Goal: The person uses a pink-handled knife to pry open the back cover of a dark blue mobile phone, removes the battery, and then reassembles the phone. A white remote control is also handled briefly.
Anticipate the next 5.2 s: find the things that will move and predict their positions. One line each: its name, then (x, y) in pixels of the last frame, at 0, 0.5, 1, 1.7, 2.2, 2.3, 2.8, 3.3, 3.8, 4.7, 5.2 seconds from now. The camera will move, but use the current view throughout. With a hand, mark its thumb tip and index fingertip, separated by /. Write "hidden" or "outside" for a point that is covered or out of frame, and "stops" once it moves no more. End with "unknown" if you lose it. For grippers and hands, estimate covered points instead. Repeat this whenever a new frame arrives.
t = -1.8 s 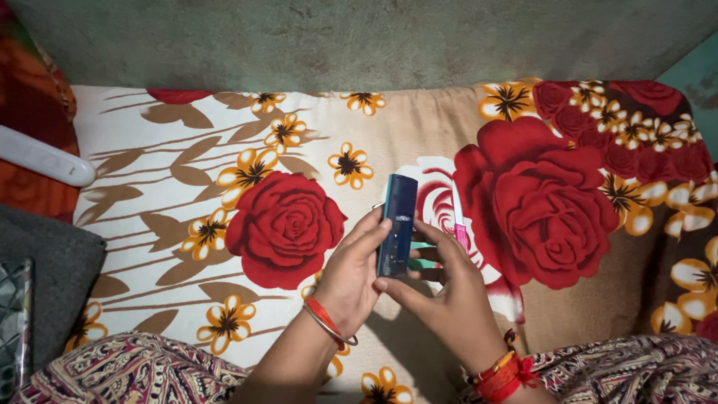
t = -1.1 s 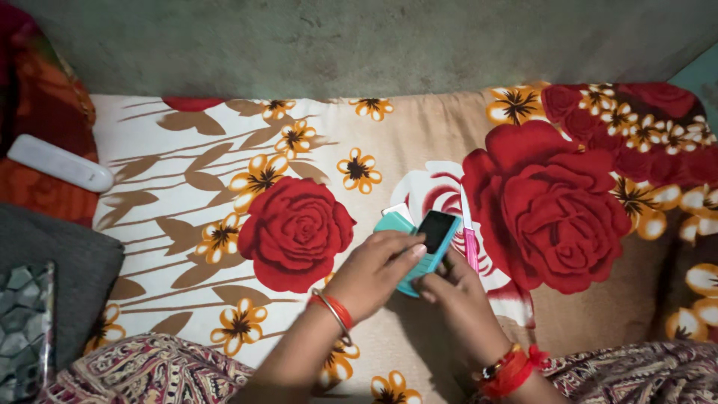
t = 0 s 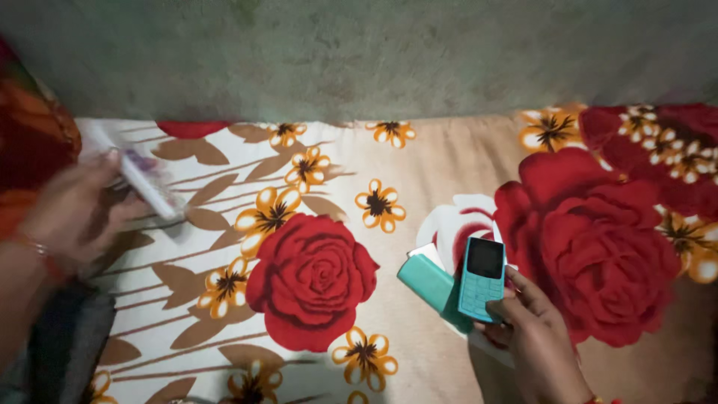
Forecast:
teal and dark blue mobile phone: (482, 279) (502, 273) stops
white remote control: (137, 177) outside (479, 316) (461, 311) (448, 326) (445, 328) (452, 332) (474, 315) stops
white battery cover: hidden hidden hidden (467, 318) (457, 339) (453, 342) (462, 387) (489, 373) stops
left hand: (115, 151)/(145, 160) (463, 305)/(538, 286) (433, 277)/(470, 258) (429, 268)/(445, 262) (414, 290)/(432, 270) (411, 296)/(428, 269) (420, 326)/(427, 271) (457, 349)/(437, 251) (466, 356)/(441, 249) (459, 337)/(440, 249) (453, 328)/(445, 252)
right hand: (502, 305)/(503, 278) (518, 302)/(518, 267) (509, 319)/(499, 293) (464, 334)/(450, 302) (449, 360)/(449, 306) (448, 362)/(445, 313) (473, 331)/(442, 314) (498, 309)/(467, 303) (502, 309)/(466, 302) (503, 308)/(468, 304) (499, 311)/(464, 294)

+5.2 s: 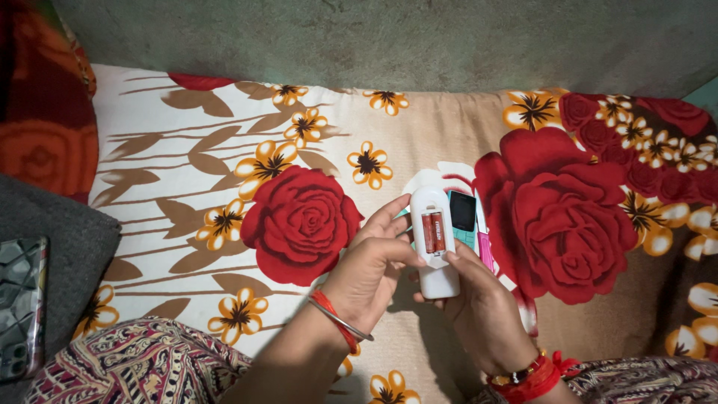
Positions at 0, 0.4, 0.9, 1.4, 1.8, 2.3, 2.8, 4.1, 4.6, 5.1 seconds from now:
white remote control: (434, 242) (437, 243) (452, 242) (438, 242) (431, 246) (435, 246) (433, 247) (413, 277) stops
white battery cover: (436, 261) (439, 262) (448, 270) (438, 249) (430, 237) (433, 237) (432, 238) (419, 263) stops
left hand: (415, 255)/(415, 200) (418, 258)/(422, 198) (429, 271)/(437, 204) (423, 236)/(421, 203) (417, 224)/(422, 209) (427, 228)/(425, 211) (425, 229)/(423, 212) (405, 225)/(432, 239) (407, 228)/(431, 246) (399, 222)/(421, 229)
right hand: (457, 251)/(429, 238) (459, 252)/(433, 238) (473, 255)/(451, 240) (464, 251)/(435, 240) (436, 259)/(423, 241) (435, 257)/(424, 244) (441, 255)/(423, 248) (419, 288)/(433, 240) (417, 291)/(438, 242) (415, 289)/(428, 271)

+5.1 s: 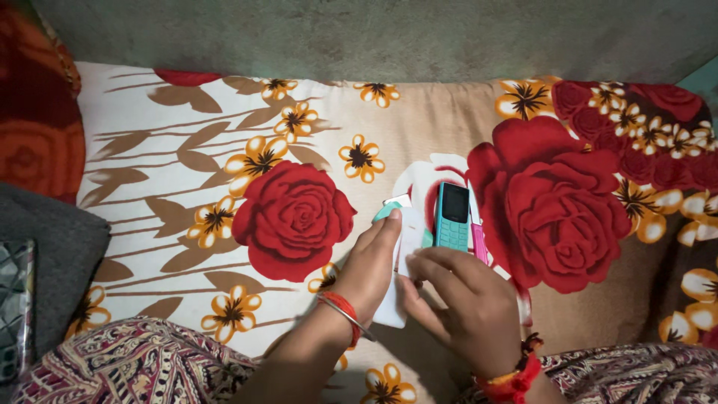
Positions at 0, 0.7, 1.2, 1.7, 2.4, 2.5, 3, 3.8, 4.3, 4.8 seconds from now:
white remote control: (402, 267) (415, 259) (399, 263) (386, 232) (392, 234) (395, 235) (385, 237) (411, 271) stops
white battery cover: (408, 252) (418, 250) (423, 256) (380, 389) (415, 289) (436, 270) (442, 246) (428, 260) (426, 264) (423, 265)
left hand: (389, 215)/(412, 221) (413, 225)/(422, 236) (396, 215)/(414, 230) (360, 190)/(403, 193) (379, 197)/(415, 204) (380, 202)/(420, 207) (365, 197)/(401, 201) (410, 224)/(441, 238) (410, 228)/(439, 241) (414, 228)/(441, 244)
right hand: (405, 283)/(417, 264) (438, 254)/(431, 240) (425, 274)/(427, 254) (407, 379)/(393, 359) (430, 295)/(424, 280) (447, 274)/(442, 260) (473, 262)/(464, 235) (459, 252)/(456, 235) (454, 256)/(450, 240) (448, 260)/(447, 245)

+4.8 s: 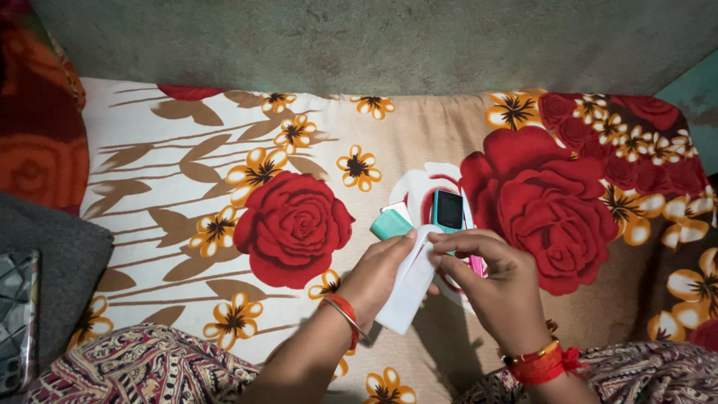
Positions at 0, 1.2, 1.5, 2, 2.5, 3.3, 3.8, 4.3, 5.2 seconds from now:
white remote control: (409, 278) (418, 274) (415, 276) (421, 276) (410, 280) (424, 220) (438, 238) (431, 236) (421, 234)
left hand: (409, 232)/(435, 248) (437, 259)/(449, 254) (431, 248)/(445, 249) (430, 247)/(441, 249) (415, 234)/(435, 256) (407, 231)/(408, 206) (436, 267)/(423, 229) (434, 266)/(424, 209) (422, 242)/(404, 202)
right hand: (442, 262)/(441, 247) (448, 258)/(442, 230) (448, 248)/(436, 228) (446, 248)/(437, 232) (435, 254)/(427, 234) (450, 249)/(433, 233) (445, 257)/(428, 236) (443, 253)/(420, 244) (426, 262)/(410, 240)

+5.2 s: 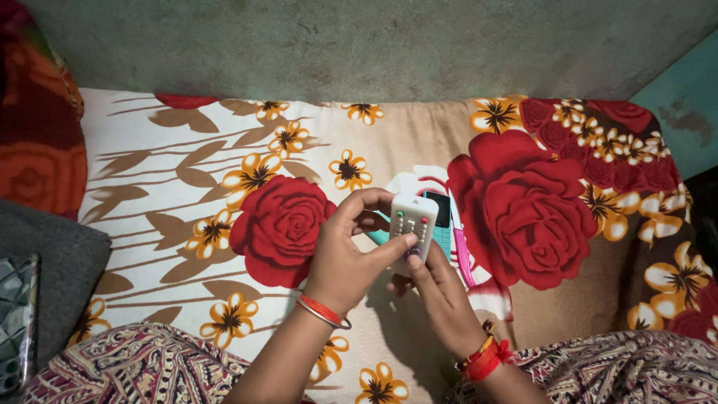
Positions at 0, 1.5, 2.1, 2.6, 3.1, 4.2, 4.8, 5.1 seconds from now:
right hand: (416, 260)/(401, 240) (432, 245)/(402, 248) (427, 245)/(398, 253) (427, 244)/(397, 253) (426, 244)/(395, 253) (431, 249)/(401, 254) (427, 251)/(402, 256) (420, 251)/(407, 241)

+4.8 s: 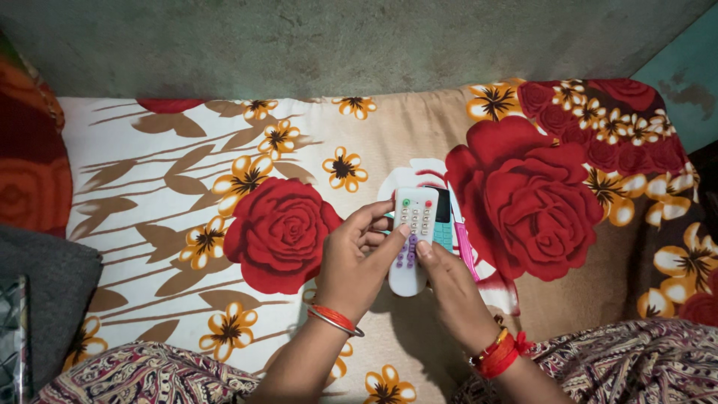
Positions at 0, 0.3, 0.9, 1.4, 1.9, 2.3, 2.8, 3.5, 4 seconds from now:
teal and dark blue mobile phone: (442, 222) (442, 222) (437, 225) (443, 229) (456, 248) (397, 244) (394, 253) (382, 244) (389, 244)
white remote control: (412, 241) (407, 235) (288, 219) stops
pink-handled knife: (461, 229) (461, 229) (461, 229) (461, 229) (461, 229) (461, 229) (457, 241) (536, 234) (478, 307)
left hand: (402, 231)/(397, 205) (409, 233)/(393, 211) (298, 230)/(270, 214) (341, 245)/(299, 220) (400, 281)/(414, 273) (365, 238)/(399, 233) (367, 233)/(401, 240) (359, 226)/(389, 235) (363, 224)/(399, 230)
right hand: (425, 248)/(400, 254) (417, 248)/(404, 237) (435, 261)/(443, 241) (434, 256)/(455, 234) (512, 279)/(462, 273) (467, 265)/(445, 266) (454, 282)/(453, 268) (552, 243)/(561, 245) (488, 307)/(480, 292)

